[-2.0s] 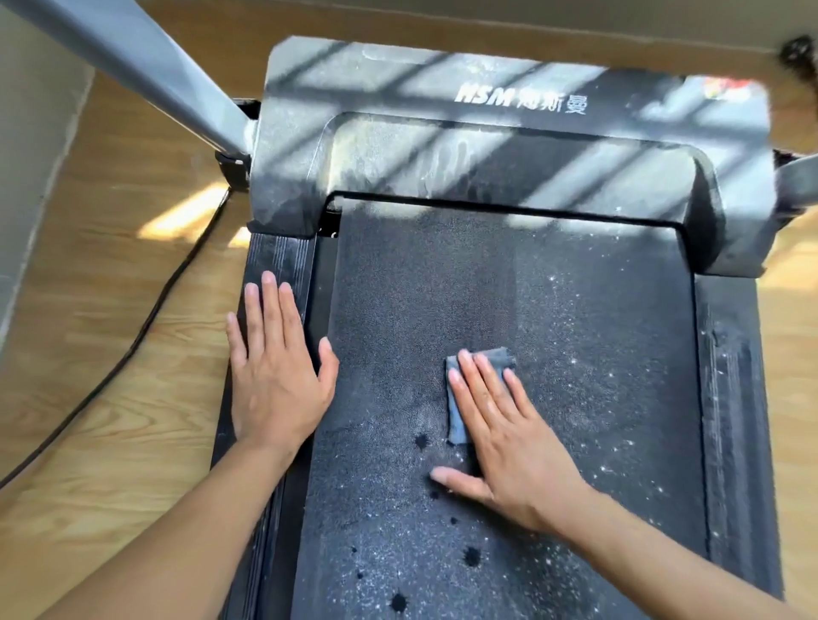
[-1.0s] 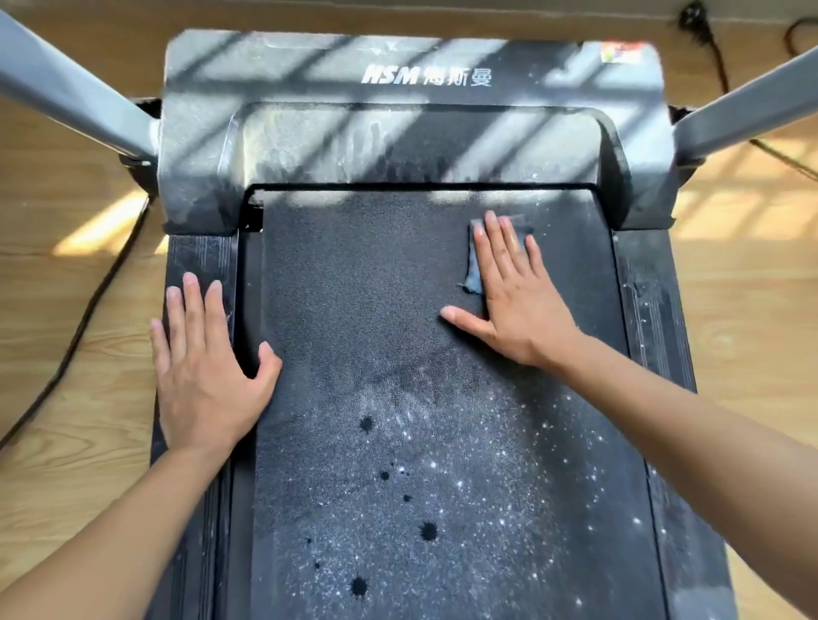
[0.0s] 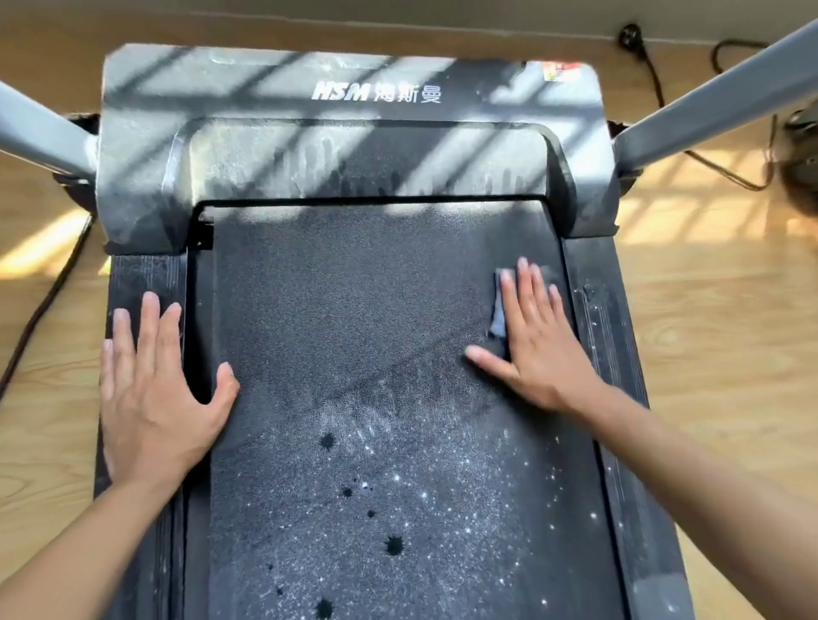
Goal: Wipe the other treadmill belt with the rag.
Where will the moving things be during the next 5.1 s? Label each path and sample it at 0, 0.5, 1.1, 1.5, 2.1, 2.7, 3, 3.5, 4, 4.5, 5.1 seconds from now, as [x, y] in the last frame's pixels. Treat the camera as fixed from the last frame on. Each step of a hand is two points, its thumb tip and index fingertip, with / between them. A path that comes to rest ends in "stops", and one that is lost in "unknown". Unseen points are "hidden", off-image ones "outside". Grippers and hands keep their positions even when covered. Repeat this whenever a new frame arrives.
blue-gray rag: [516, 299] [536, 416] [481, 453] [450, 339] [453, 329] [393, 354] [368, 387] [341, 279] [322, 297] [285, 403] [303, 454]
left hand: [221, 363]/[164, 306] [224, 363]/[169, 304] [258, 370]/[179, 302] [266, 375]/[177, 304] [261, 373]/[169, 305] [225, 355]/[165, 304] [218, 355]/[167, 304] [183, 359]/[167, 302] [167, 357]/[170, 306] [167, 358]/[168, 305] [177, 379]/[168, 306]
right hand: [468, 347]/[509, 271] [488, 492]/[522, 398] [439, 542]/[466, 437] [399, 408]/[444, 318] [357, 379]/[413, 302] [297, 423]/[347, 333] [270, 484]/[328, 377] [243, 338]/[303, 258] [233, 356]/[281, 278] [195, 486]/[229, 391] [246, 531]/[235, 457]

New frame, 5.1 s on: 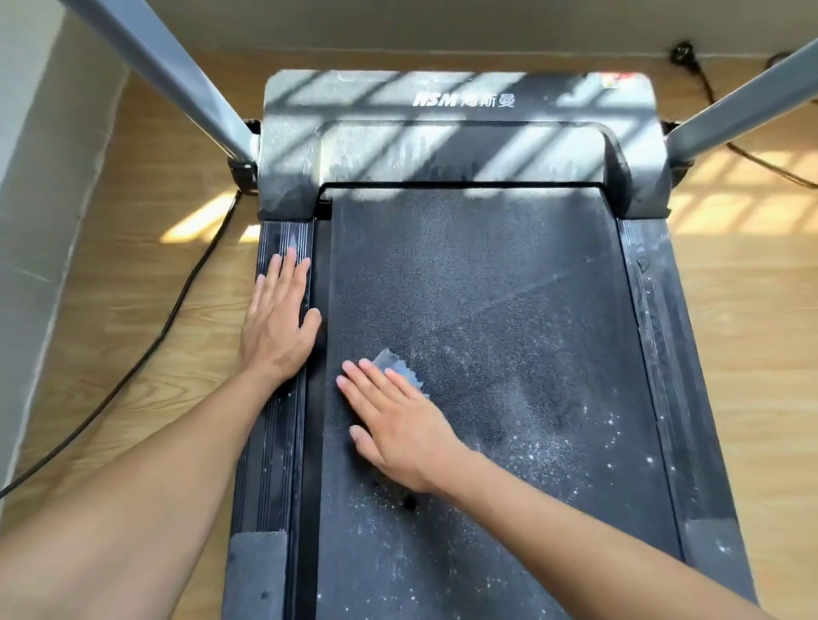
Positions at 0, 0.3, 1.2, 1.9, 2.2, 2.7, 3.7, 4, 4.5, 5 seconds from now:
blue-gray rag: [397, 376] [430, 357] [571, 203] [404, 207] [403, 221] [581, 241] [605, 278] [408, 267] [530, 282] [473, 311]
left hand: [307, 310]/[302, 256] [312, 309]/[302, 257] [322, 304]/[305, 256] [299, 293]/[290, 259] [298, 296]/[294, 265] [297, 294]/[293, 261] [300, 297]/[295, 261] [284, 290]/[295, 263] [296, 299]/[295, 269] [290, 317]/[294, 269]
right hand: [355, 426]/[345, 375] [431, 352]/[421, 313] [568, 222]/[575, 191] [320, 226]/[387, 191] [377, 279]/[393, 215] [505, 252]/[573, 230] [532, 295]/[598, 267] [351, 320]/[393, 262] [486, 328]/[521, 273] [403, 372]/[459, 307]

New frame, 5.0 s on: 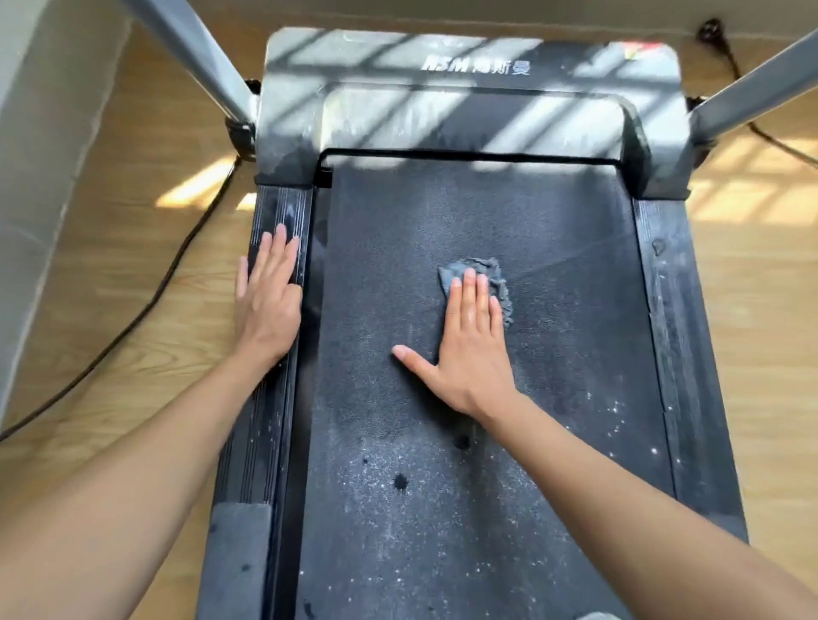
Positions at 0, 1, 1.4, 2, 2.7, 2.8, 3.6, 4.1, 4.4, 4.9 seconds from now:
blue-gray rag: [476, 286] [550, 338] [341, 351] [606, 378] [403, 382] [514, 363] [603, 386] [598, 345] [566, 374] [536, 390]
left hand: [284, 285]/[290, 236] [295, 286]/[290, 239] [286, 284]/[290, 242] [302, 290]/[287, 249] [304, 287]/[299, 247] [348, 284]/[346, 244] [560, 396]/[582, 363] [577, 355]/[593, 331] [549, 338]/[570, 331] [553, 355]/[568, 320]
right hand: [399, 346]/[461, 283] [458, 374]/[537, 327] [314, 456]/[328, 363] [514, 419]/[589, 370] [386, 474]/[394, 384] [468, 438]/[502, 363] [623, 374]/[630, 378] [591, 364]/[604, 333] [587, 395]/[563, 369] [538, 401]/[531, 412]

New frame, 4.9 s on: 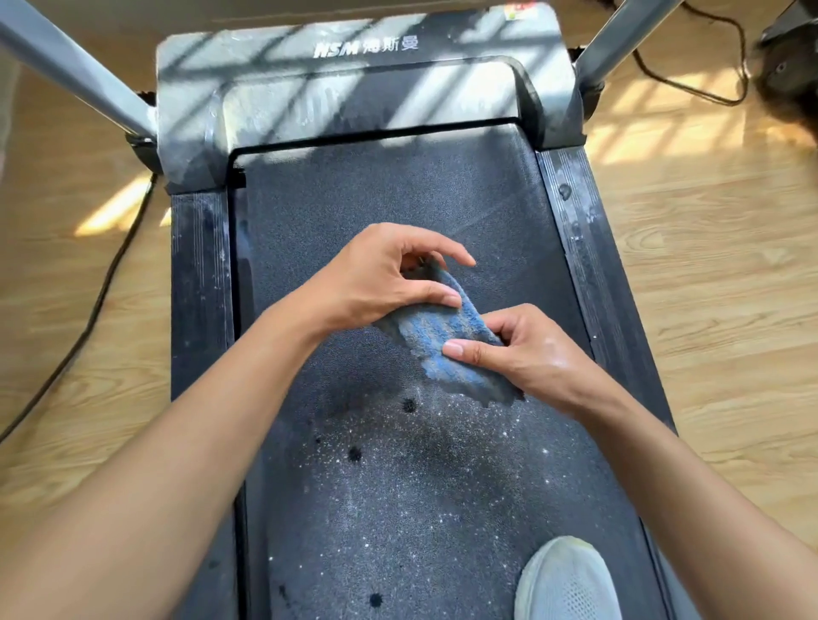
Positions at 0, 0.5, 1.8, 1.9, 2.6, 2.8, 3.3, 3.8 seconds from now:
blue-gray rag: [447, 335] [472, 331] [248, 299] [255, 322] [282, 349] [274, 358] [289, 363] [295, 493]
left hand: [456, 298]/[466, 265] [449, 333]/[460, 299] [228, 394]/[204, 346] [228, 393]/[202, 346] [228, 395]/[203, 349] [226, 396]/[204, 350] [210, 404]/[206, 351] [206, 406]/[204, 355]
right hand: [449, 344]/[449, 357] [476, 327]/[455, 323] [247, 308]/[260, 296] [255, 313]/[270, 302] [297, 405]/[304, 382] [298, 398]/[298, 379] [245, 402]/[276, 341] [270, 535]/[280, 469]

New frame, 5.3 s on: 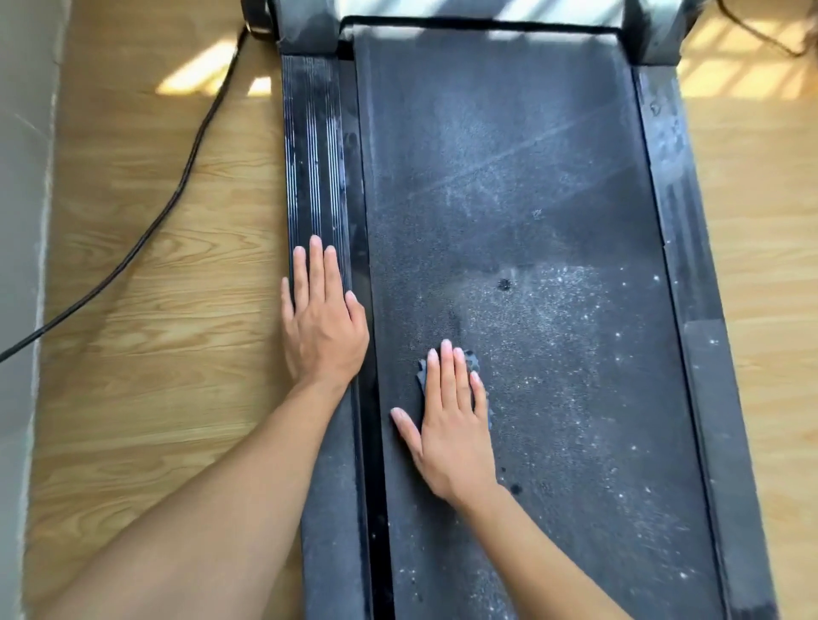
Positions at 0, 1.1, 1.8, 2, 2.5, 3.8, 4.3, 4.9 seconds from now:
blue-gray rag: [450, 381] [474, 219] [493, 236] [521, 419] [516, 243] [570, 213] [599, 379] [632, 416]
left hand: [343, 294]/[321, 248] [345, 296]/[321, 246] [345, 297]/[323, 246] [346, 298]/[324, 248] [347, 299]/[324, 247] [401, 303]/[353, 255] stops
right hand: [402, 406]/[439, 356] [415, 234]/[466, 194] [437, 254]/[486, 214] [468, 445]/[510, 393] [461, 266]/[506, 221] [510, 229]/[562, 194] [541, 414]/[581, 357] [586, 456]/[614, 399]

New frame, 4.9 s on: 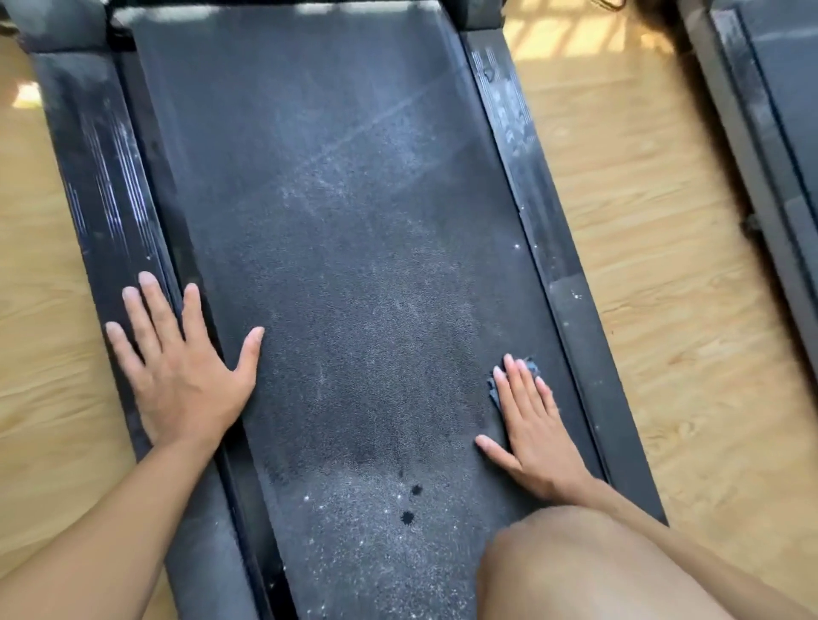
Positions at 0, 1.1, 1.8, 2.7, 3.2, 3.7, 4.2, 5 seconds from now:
blue-gray rag: [514, 386] [515, 266] [542, 346] [515, 289] [480, 214] [473, 203] [197, 234] [493, 240]
right hand: [478, 437]/[498, 373] [448, 306]/[485, 246] [471, 384]/[509, 321] [513, 284]/[516, 276] [488, 250]/[479, 232] [436, 208]/[485, 174] [171, 278]/[173, 216] [439, 249]/[490, 210]

